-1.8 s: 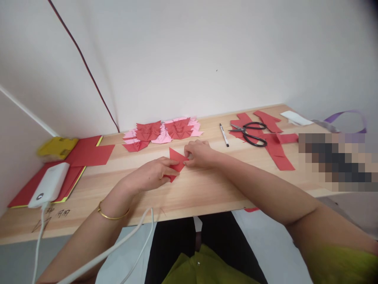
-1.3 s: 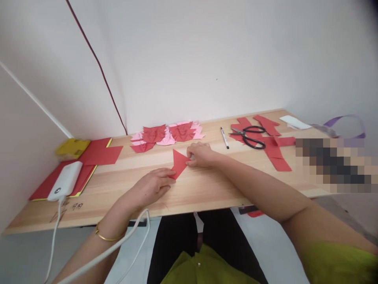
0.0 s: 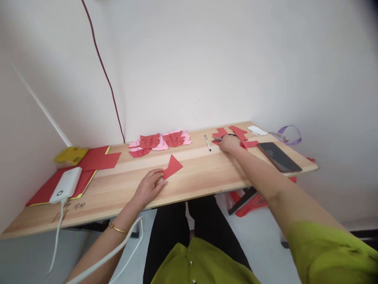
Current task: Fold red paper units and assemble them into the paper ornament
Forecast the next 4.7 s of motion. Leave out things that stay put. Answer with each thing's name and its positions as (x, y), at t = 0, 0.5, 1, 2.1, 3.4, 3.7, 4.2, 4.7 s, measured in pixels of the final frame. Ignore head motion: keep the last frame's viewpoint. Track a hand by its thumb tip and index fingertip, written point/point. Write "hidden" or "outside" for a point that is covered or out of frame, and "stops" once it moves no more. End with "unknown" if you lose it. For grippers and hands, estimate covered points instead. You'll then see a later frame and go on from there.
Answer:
red folded paper triangle: (173, 166) (174, 166) (174, 167) (172, 170) (172, 176) stops
black-handled scissors: (223, 139) (213, 137) (197, 159) (186, 161) (185, 169) (181, 170) (178, 172) (177, 174)
left hand: (165, 182)/(166, 176) (174, 173)/(170, 170) (172, 178)/(169, 173) (170, 180)/(167, 177) (172, 173)/(175, 171) stops
right hand: (222, 143)/(226, 140) (216, 142)/(216, 145) (201, 163)/(198, 161) (192, 164)/(188, 162) (191, 174)/(186, 174) (188, 175)/(184, 175) (186, 177)/(182, 178) (184, 179)/(179, 180)

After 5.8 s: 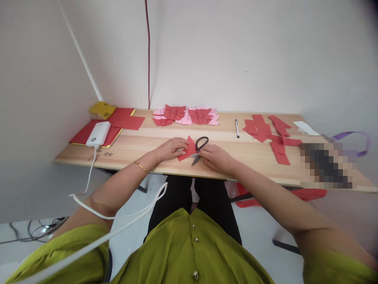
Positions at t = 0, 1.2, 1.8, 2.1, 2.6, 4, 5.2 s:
red folded paper triangle: (189, 148) (187, 148) (187, 149) (190, 147) (188, 146) (192, 141) (188, 132)
black-handled scissors: (199, 151) hidden (191, 153) (203, 152) (253, 122) (252, 126) (253, 127)
red paper offcut strip: hidden hidden hidden hidden (248, 128) (239, 125) (238, 123)
left hand: (186, 153)/(189, 150) (186, 153)/(189, 150) (186, 153)/(190, 151) (185, 152)/(188, 149) (183, 146)/(183, 141) (184, 150)/(181, 145) (188, 123)/(187, 126)

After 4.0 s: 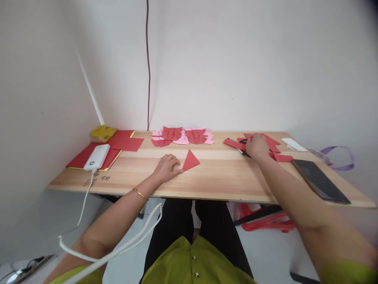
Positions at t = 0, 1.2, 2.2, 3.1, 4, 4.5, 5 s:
red folded paper triangle: (190, 161) (186, 153) (197, 155) (196, 154) (189, 148) (188, 153) (191, 150)
left hand: (183, 171)/(180, 165) (186, 145)/(185, 148) (194, 155)/(189, 158) (193, 153)/(190, 155) (188, 146)/(187, 148) (189, 147)/(189, 147) (190, 149)/(192, 151)
right hand: (249, 139)/(249, 137) (188, 152)/(186, 146) (198, 143)/(200, 148) (196, 142)/(199, 146) (195, 147)/(196, 148) (195, 150)/(194, 151) (199, 148)/(195, 150)

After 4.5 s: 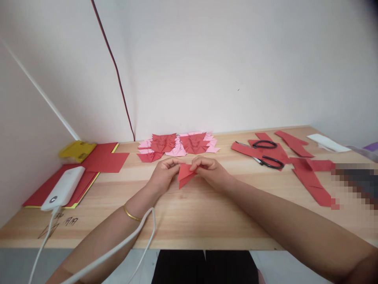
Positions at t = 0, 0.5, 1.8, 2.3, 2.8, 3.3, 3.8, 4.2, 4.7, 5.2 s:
red folded paper triangle: (185, 174) (188, 167) (191, 166) stops
left hand: (184, 165)/(184, 164) (187, 167)/(190, 170) (185, 167)/(187, 162) (186, 167)/(187, 163) (185, 167)/(187, 164) (185, 166)/(185, 168) (185, 167)/(186, 168) (187, 170)/(189, 172) stops
right hand: (194, 168)/(192, 171) (199, 164)/(193, 167) (196, 164)/(189, 164) (195, 164)/(190, 164) (196, 164)/(189, 164) (196, 164)/(192, 167) (195, 168)/(190, 163) (193, 171)/(193, 169) stops

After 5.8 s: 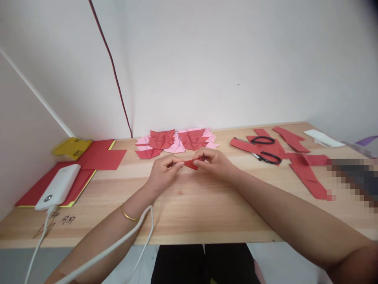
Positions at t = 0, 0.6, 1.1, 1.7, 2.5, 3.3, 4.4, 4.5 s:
red folded paper triangle: (191, 164) (190, 164) (190, 162) (191, 161) (189, 159) (188, 156) (185, 163) (186, 163)
left hand: (184, 163)/(184, 166) (183, 163)/(182, 167) (181, 161)/(179, 167) (181, 161)/(179, 167) (178, 158)/(176, 162) (178, 157)/(175, 161) (186, 163)/(188, 160) (186, 163)/(189, 161)

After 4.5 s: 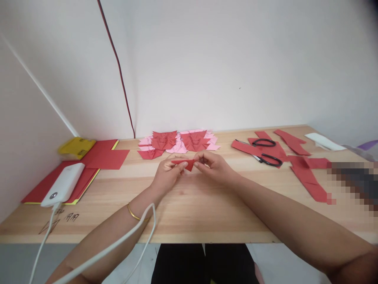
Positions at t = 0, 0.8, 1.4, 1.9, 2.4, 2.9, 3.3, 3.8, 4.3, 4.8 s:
left hand: (188, 164)/(190, 161) (190, 164)/(194, 164) (190, 166)/(193, 165) (191, 166)/(193, 166) (185, 162)/(184, 163) (183, 160)/(183, 162) (186, 163)/(188, 165) (191, 169)/(192, 171) (187, 166)/(186, 170) (184, 162)/(184, 165)
right hand: (196, 164)/(195, 164) (197, 164)/(196, 166) (197, 165)/(198, 167) (196, 166)/(199, 169) (198, 164)/(202, 166) (196, 164)/(198, 164) (196, 166)/(194, 164) (194, 168)/(196, 171) (196, 166)/(199, 168) (198, 162)/(201, 164)

